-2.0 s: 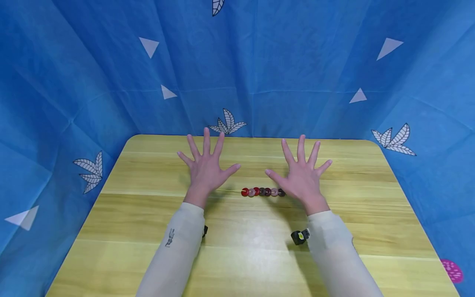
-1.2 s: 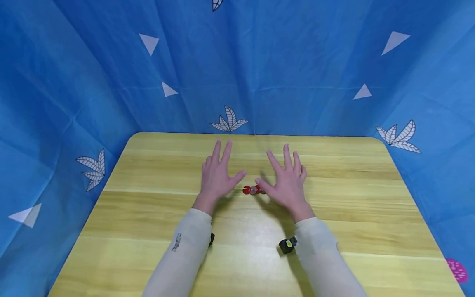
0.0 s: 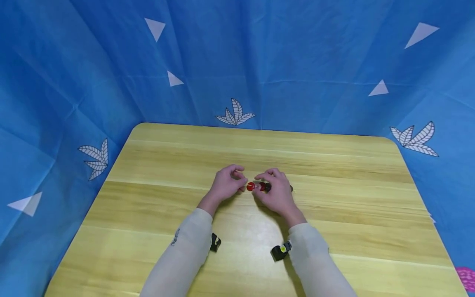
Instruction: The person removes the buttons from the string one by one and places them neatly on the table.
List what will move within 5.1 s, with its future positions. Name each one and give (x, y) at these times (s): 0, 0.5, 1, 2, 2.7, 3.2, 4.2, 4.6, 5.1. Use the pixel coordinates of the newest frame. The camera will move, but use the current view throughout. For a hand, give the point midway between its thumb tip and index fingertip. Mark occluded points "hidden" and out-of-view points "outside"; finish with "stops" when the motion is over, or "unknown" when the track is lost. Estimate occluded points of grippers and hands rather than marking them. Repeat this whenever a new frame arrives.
yellow string with buttons: (267, 187) (262, 187) (262, 189) (258, 184) stops
left hand: (247, 175) (247, 179) (248, 188) (248, 181) (247, 180) (246, 178) (256, 182) (256, 183) (252, 181)

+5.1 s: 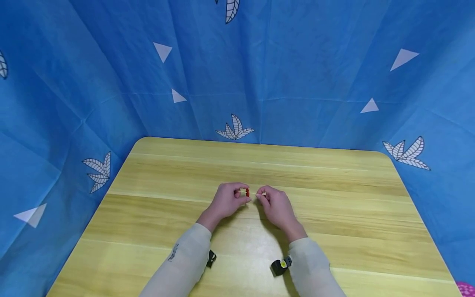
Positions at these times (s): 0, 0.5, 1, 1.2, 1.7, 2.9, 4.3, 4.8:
red button: (247, 192) (239, 190) (229, 189) (227, 188) (220, 188) (201, 193) hidden (201, 196)
left hand: (252, 192) (243, 190) (234, 189) (231, 189) (225, 188) (207, 193) (220, 188) (248, 191)

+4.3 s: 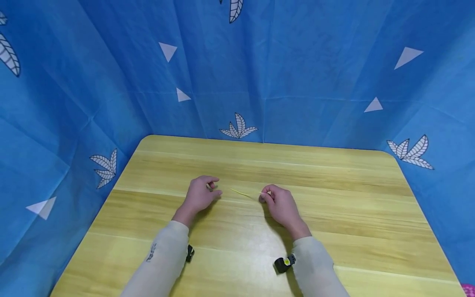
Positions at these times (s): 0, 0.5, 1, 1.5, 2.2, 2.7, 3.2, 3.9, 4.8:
left hand: (223, 186) (251, 189) (259, 193) (258, 192) stops

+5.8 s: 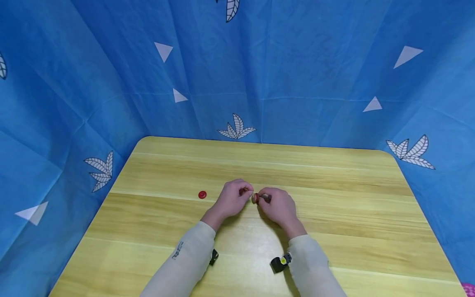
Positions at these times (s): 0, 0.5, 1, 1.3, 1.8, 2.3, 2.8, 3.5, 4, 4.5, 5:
pale pink button: (254, 199) (251, 200) (250, 201) (252, 199) (255, 196) (257, 195) (256, 196) (256, 197) (254, 197) (249, 195) (243, 195)

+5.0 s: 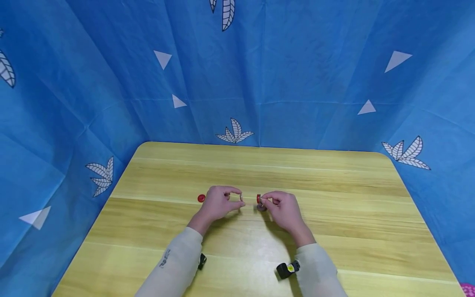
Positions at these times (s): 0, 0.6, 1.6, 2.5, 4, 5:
pale pink button: (241, 197) (230, 195) (219, 193) (202, 191) (190, 198) hidden
left hand: (245, 198) (235, 196) (224, 194) (208, 192) (194, 198) (219, 190)

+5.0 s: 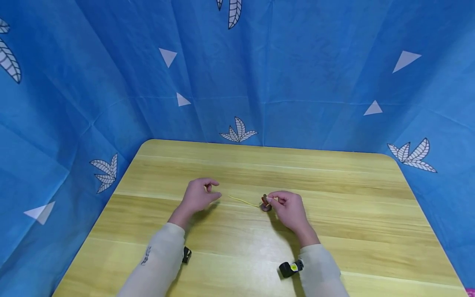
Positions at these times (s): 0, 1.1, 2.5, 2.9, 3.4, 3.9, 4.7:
red button: (263, 199) (263, 198) (259, 198) (258, 197) (258, 199) (256, 198) (244, 196)
left hand: (222, 189) (261, 205) (255, 198) (253, 195) (261, 198) (260, 200) (248, 198)

